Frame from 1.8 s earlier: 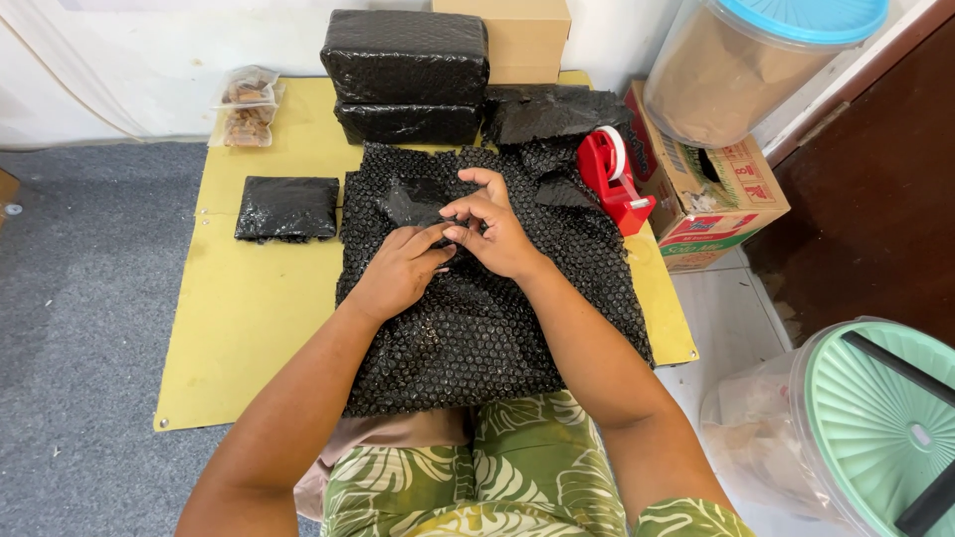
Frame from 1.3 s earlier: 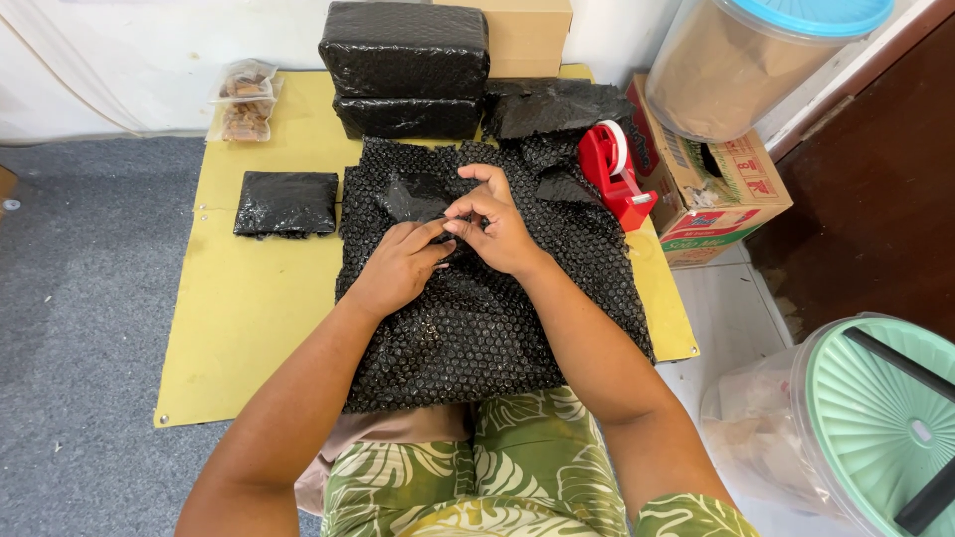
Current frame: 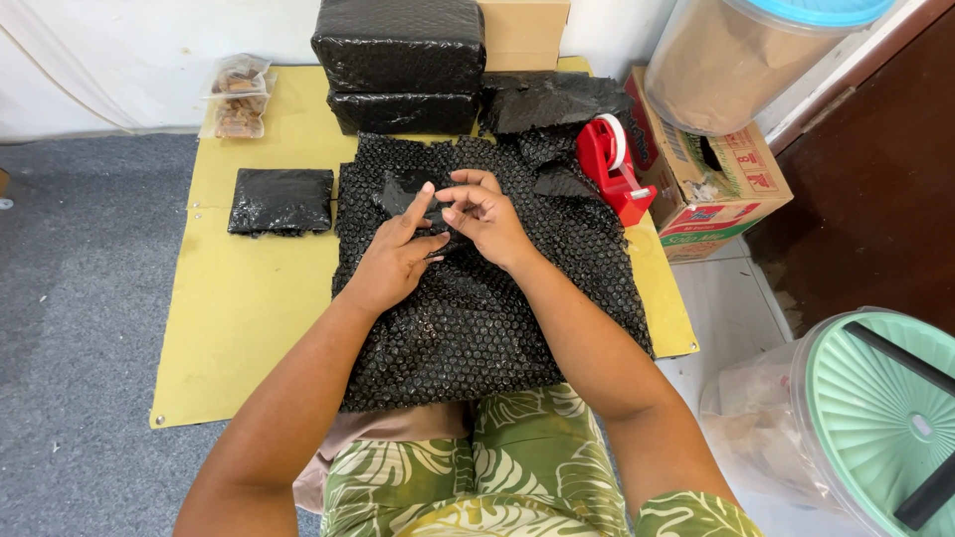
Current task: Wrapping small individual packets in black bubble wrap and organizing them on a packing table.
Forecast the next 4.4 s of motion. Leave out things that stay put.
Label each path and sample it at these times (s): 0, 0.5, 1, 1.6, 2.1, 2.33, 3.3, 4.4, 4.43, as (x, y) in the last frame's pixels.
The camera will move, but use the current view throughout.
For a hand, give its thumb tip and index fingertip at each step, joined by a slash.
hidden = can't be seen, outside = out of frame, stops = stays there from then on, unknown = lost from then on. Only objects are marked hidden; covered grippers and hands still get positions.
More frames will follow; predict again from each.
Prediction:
right hand: (444, 213)/(440, 194) (447, 210)/(446, 188) (446, 214)/(446, 208) (452, 204)/(457, 211) (476, 187)/(480, 195) (465, 191)/(469, 196) (451, 198)/(466, 188) (459, 208)/(457, 206) (460, 205)/(460, 203)

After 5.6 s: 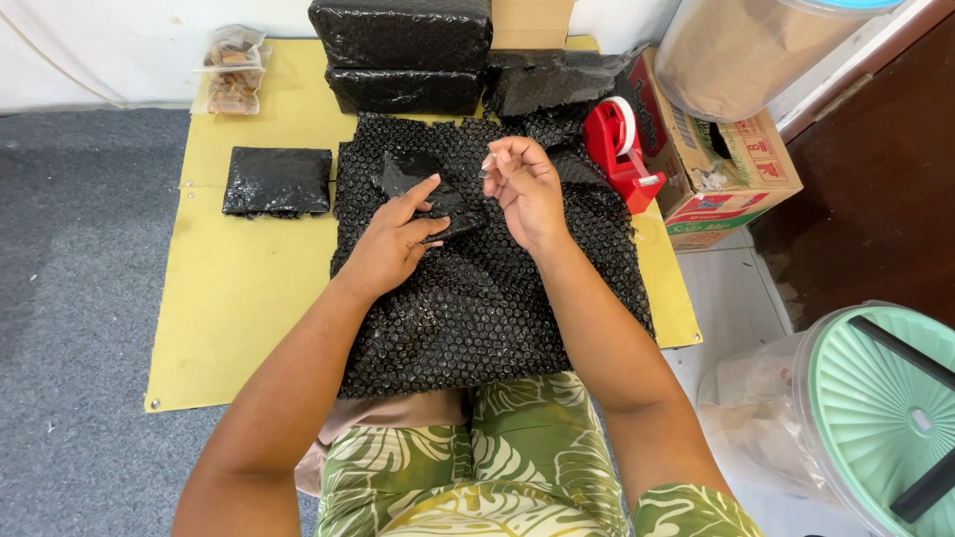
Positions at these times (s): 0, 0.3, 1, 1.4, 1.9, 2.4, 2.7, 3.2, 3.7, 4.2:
right hand: (500, 153)/(494, 146) (492, 157)/(492, 157) (479, 173)/(481, 174) (469, 183)/(468, 171) (468, 184)/(470, 160) (471, 181)/(474, 159) (469, 185)/(472, 171) (468, 190)/(469, 155) (475, 180)/(477, 172) (463, 201)/(465, 202)

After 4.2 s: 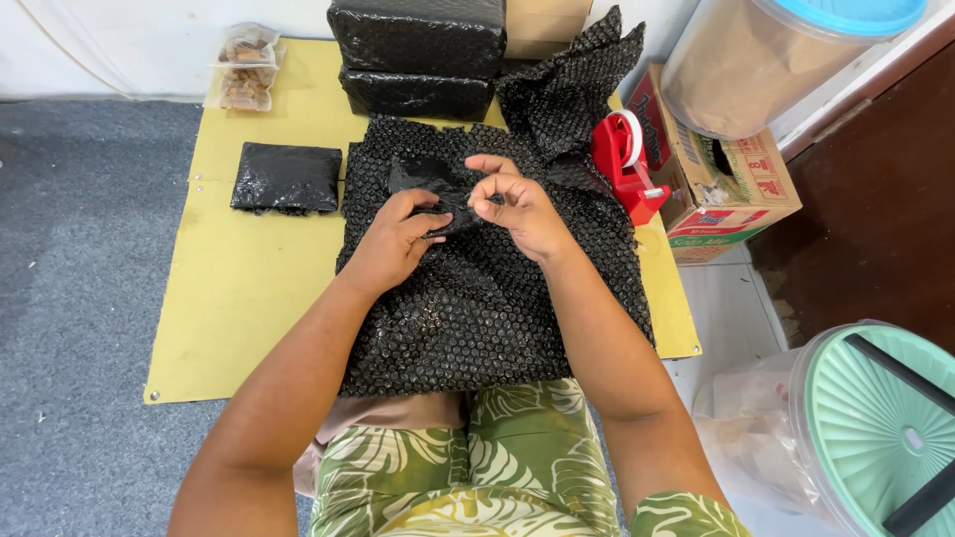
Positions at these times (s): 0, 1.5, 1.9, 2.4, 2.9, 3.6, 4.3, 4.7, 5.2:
small black bubble-wrapped packet: (434, 194) (434, 191) (432, 193) (432, 194) (432, 193) (435, 194) (434, 191) (431, 197) (420, 172)
left hand: (443, 235)/(448, 219) (439, 229)/(444, 212) (437, 229)/(443, 212) (439, 230)/(444, 212) (439, 232)/(444, 215) (444, 238)/(450, 222) (429, 220)/(432, 198) (440, 234)/(445, 221) (408, 206)/(379, 160)
right hand: (473, 206)/(475, 207) (455, 209)/(455, 207) (455, 213)/(456, 205) (453, 223)/(455, 204) (449, 218)/(451, 203) (447, 208)/(464, 196) (448, 211)/(457, 177) (457, 192)/(456, 195) (453, 216)/(457, 176)

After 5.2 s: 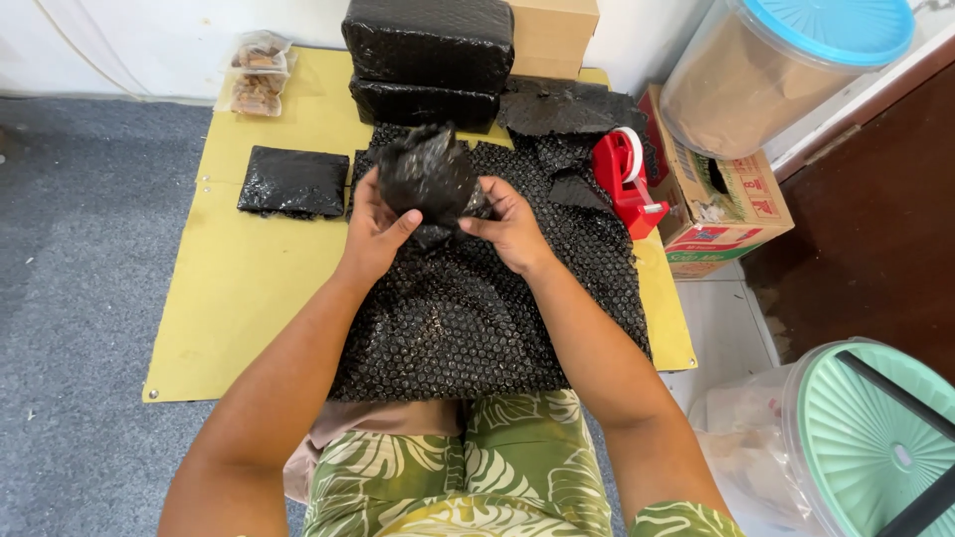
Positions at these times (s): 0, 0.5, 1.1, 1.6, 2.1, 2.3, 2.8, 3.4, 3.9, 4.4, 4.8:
small black bubble-wrapped packet: (428, 180) (392, 178) (452, 194) (440, 215) stops
left hand: (416, 213)/(389, 167) (394, 186)/(370, 187) (440, 223)/(433, 203) (423, 219)/(427, 195) (422, 220)/(418, 206) (432, 223)/(427, 199) (419, 208)/(418, 216) (418, 213)/(423, 212) (419, 217)/(434, 224) (439, 233)/(439, 217) (432, 225)/(430, 207)
right hand: (459, 224)/(464, 186) (444, 223)/(455, 182) (460, 211)/(459, 174) (455, 227)/(443, 188) (452, 217)/(456, 203) (457, 215)/(456, 207) (453, 215)/(463, 215) (448, 219)/(454, 227) (451, 218)/(449, 217) (459, 200)/(472, 186) (449, 227)/(448, 196)

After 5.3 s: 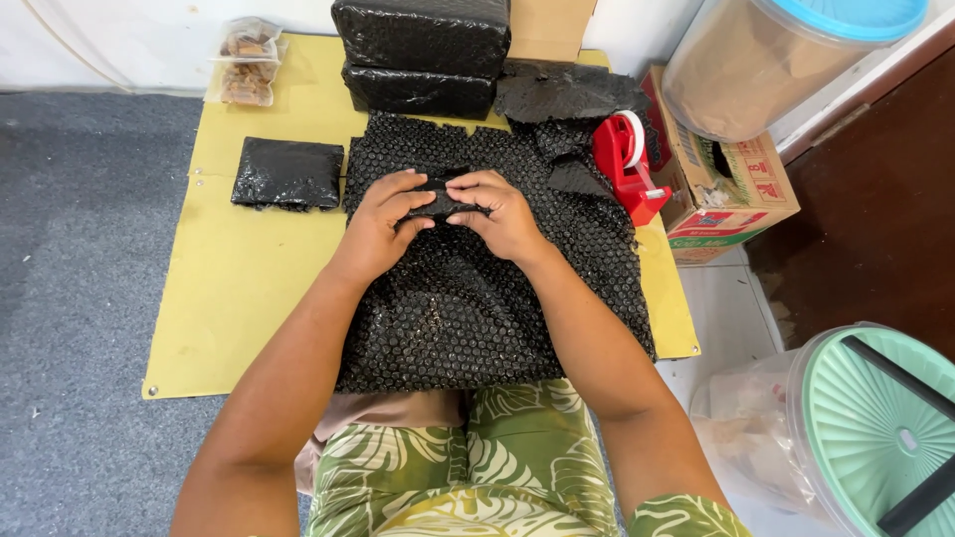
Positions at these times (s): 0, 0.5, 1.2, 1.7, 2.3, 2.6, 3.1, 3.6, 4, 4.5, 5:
small piece of white tape: hidden hidden hidden hidden (659, 197) (652, 210) (562, 187) (433, 154) (437, 166) (444, 179) (457, 185)
left hand: (431, 220)/(434, 195) (434, 221)/(434, 199) (428, 226)/(439, 207) (437, 227)/(437, 208) (435, 225)/(437, 208) (436, 226)/(438, 209) (438, 230)/(445, 214) (444, 237)/(446, 218) (447, 234)/(449, 219) (433, 226)/(450, 223) (436, 229)/(447, 223)
right hand: (447, 218)/(448, 196) (453, 215)/(459, 184) (680, 122)/(670, 135) (651, 171)/(654, 180) (666, 199)/(664, 206) (655, 208)/(654, 216) (645, 169)/(646, 162) (442, 175)/(469, 109) (443, 187)/(460, 139) (436, 187)/(450, 160) (466, 176)/(473, 165)

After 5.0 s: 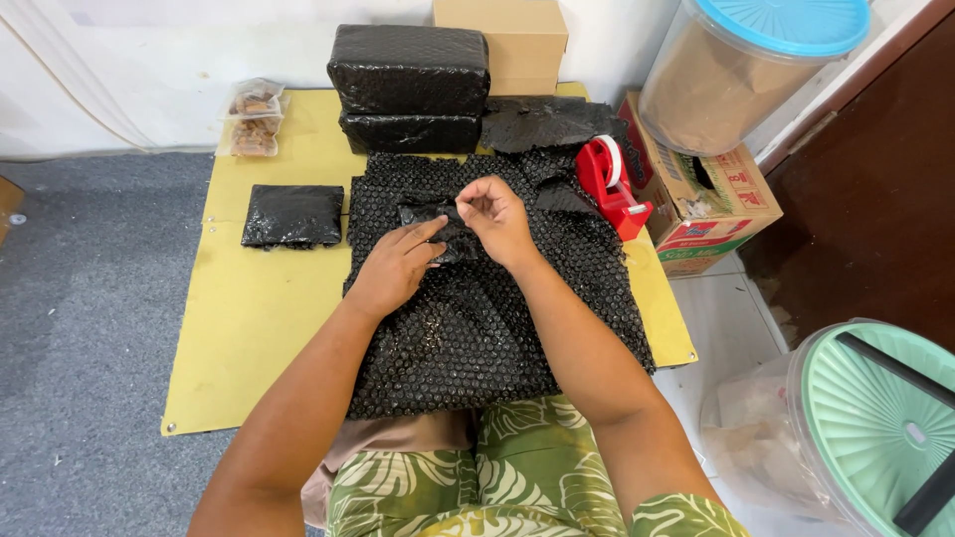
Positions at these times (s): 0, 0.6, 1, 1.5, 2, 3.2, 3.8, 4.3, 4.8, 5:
right hand: (458, 206)/(464, 195) (444, 227)/(443, 205) (449, 232)/(441, 207) (451, 236)/(442, 212) (449, 236)/(444, 216) (447, 226)/(448, 216) (448, 225)/(449, 217) (447, 224)/(448, 219) (458, 210)/(446, 188) (466, 205)/(456, 183)

